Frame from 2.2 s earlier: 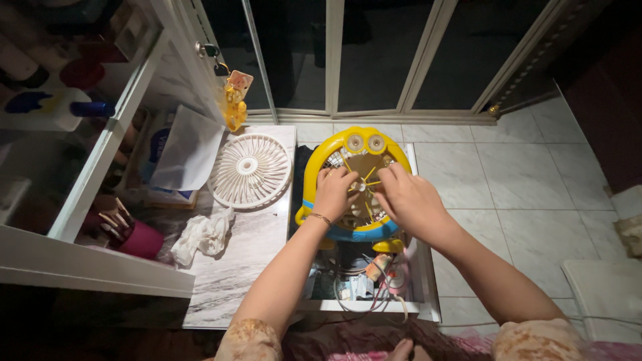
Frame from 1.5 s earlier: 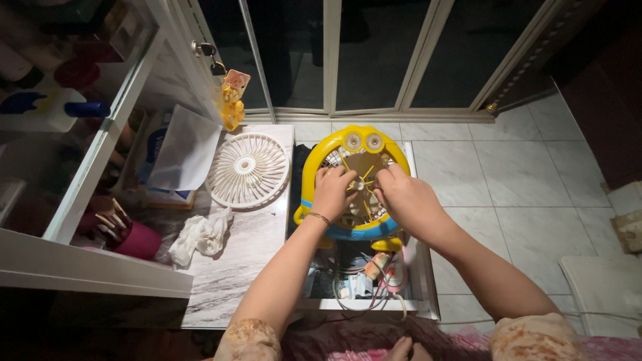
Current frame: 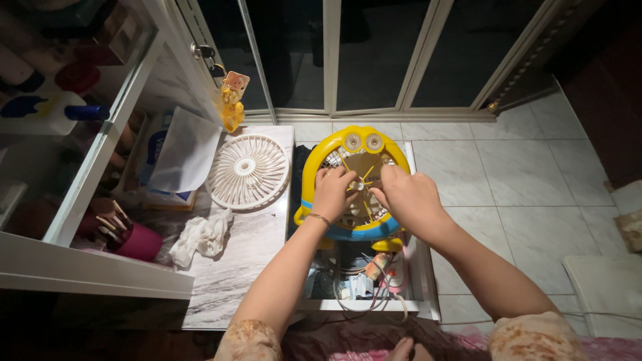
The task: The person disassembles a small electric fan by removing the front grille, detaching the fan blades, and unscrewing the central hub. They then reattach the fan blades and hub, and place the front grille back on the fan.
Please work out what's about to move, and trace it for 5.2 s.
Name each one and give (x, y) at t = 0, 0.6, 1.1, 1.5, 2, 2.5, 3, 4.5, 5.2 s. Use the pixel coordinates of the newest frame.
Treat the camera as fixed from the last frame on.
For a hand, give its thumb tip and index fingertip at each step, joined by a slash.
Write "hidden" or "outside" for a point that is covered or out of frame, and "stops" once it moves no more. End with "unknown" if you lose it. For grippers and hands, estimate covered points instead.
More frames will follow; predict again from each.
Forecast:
brown-handled screwdriver: hidden (379, 186) (378, 187) (390, 187) (383, 177) (393, 183) (398, 182) (386, 186) (391, 181)
right hand: (372, 192)/(388, 181) (375, 195)/(383, 182) (368, 192)/(382, 184) (371, 191)/(370, 185) (369, 186)/(372, 183) (369, 185)/(376, 183) (374, 184)/(373, 181) (369, 188)/(369, 185) (371, 186)/(376, 184)

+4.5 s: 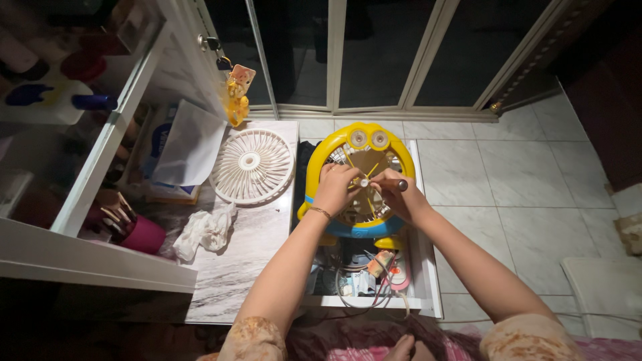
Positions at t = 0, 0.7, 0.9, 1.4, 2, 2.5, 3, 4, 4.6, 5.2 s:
brown-handled screwdriver: (390, 185) (395, 180) (393, 180) (393, 182) (390, 187) (391, 184) (386, 181) (399, 179) (369, 189) (375, 186)

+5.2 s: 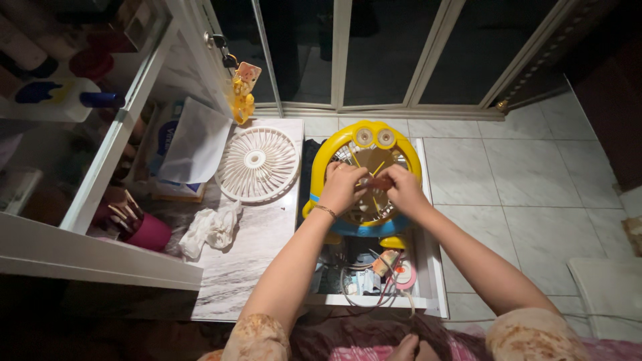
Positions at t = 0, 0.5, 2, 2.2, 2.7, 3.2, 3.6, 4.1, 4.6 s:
brown-handled screwdriver: (379, 183) (381, 166) (375, 171) (374, 171) (374, 171) (380, 167) (396, 170) (401, 175) (410, 160)
left hand: (365, 192)/(366, 176) (366, 191)/(366, 176) (366, 191)/(365, 182) (366, 190)/(362, 181) (366, 190)/(364, 181) (369, 187)/(364, 174) (368, 188)/(365, 174) (367, 192)/(365, 168) (387, 196)/(377, 204)
right hand: (389, 186)/(380, 178) (385, 181)/(380, 176) (383, 179)/(384, 173) (382, 181)/(381, 173) (380, 181)/(384, 177) (385, 183)/(385, 177) (387, 176)/(388, 177) (407, 179)/(396, 165) (396, 168)/(399, 167)

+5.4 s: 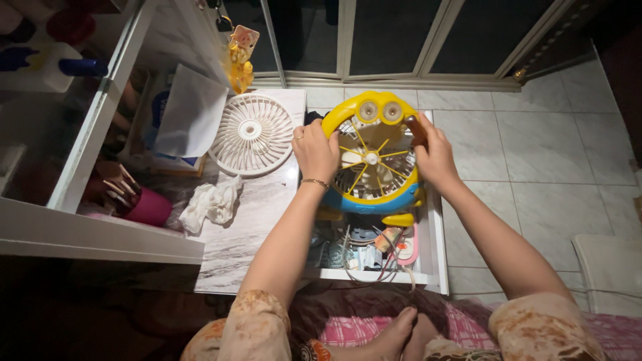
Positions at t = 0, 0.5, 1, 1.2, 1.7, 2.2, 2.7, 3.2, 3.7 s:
yellow and blue Minion fan: (370, 153) (372, 147) (372, 144) (373, 144) (373, 138) (371, 133) (373, 135) (366, 132) (367, 131)
brown-handled screwdriver: (417, 130) (428, 138) (433, 145) (433, 145) (436, 148) (436, 151) (436, 153) (453, 138) (407, 164)
left hand: (336, 134)/(322, 121) (335, 127)/(315, 114) (332, 129)/(312, 114) (332, 128)/(311, 114) (333, 131)/(311, 115) (332, 130)/(308, 114) (335, 127)/(310, 111) (330, 122)/(308, 110) (329, 124)/(309, 111)
right hand: (421, 145)/(421, 113) (418, 145)/(431, 114) (423, 145)/(436, 115) (425, 146)/(436, 116) (428, 146)/(440, 118) (429, 143)/(433, 116) (428, 143)/(433, 115) (432, 136)/(440, 135) (391, 164)/(389, 157)

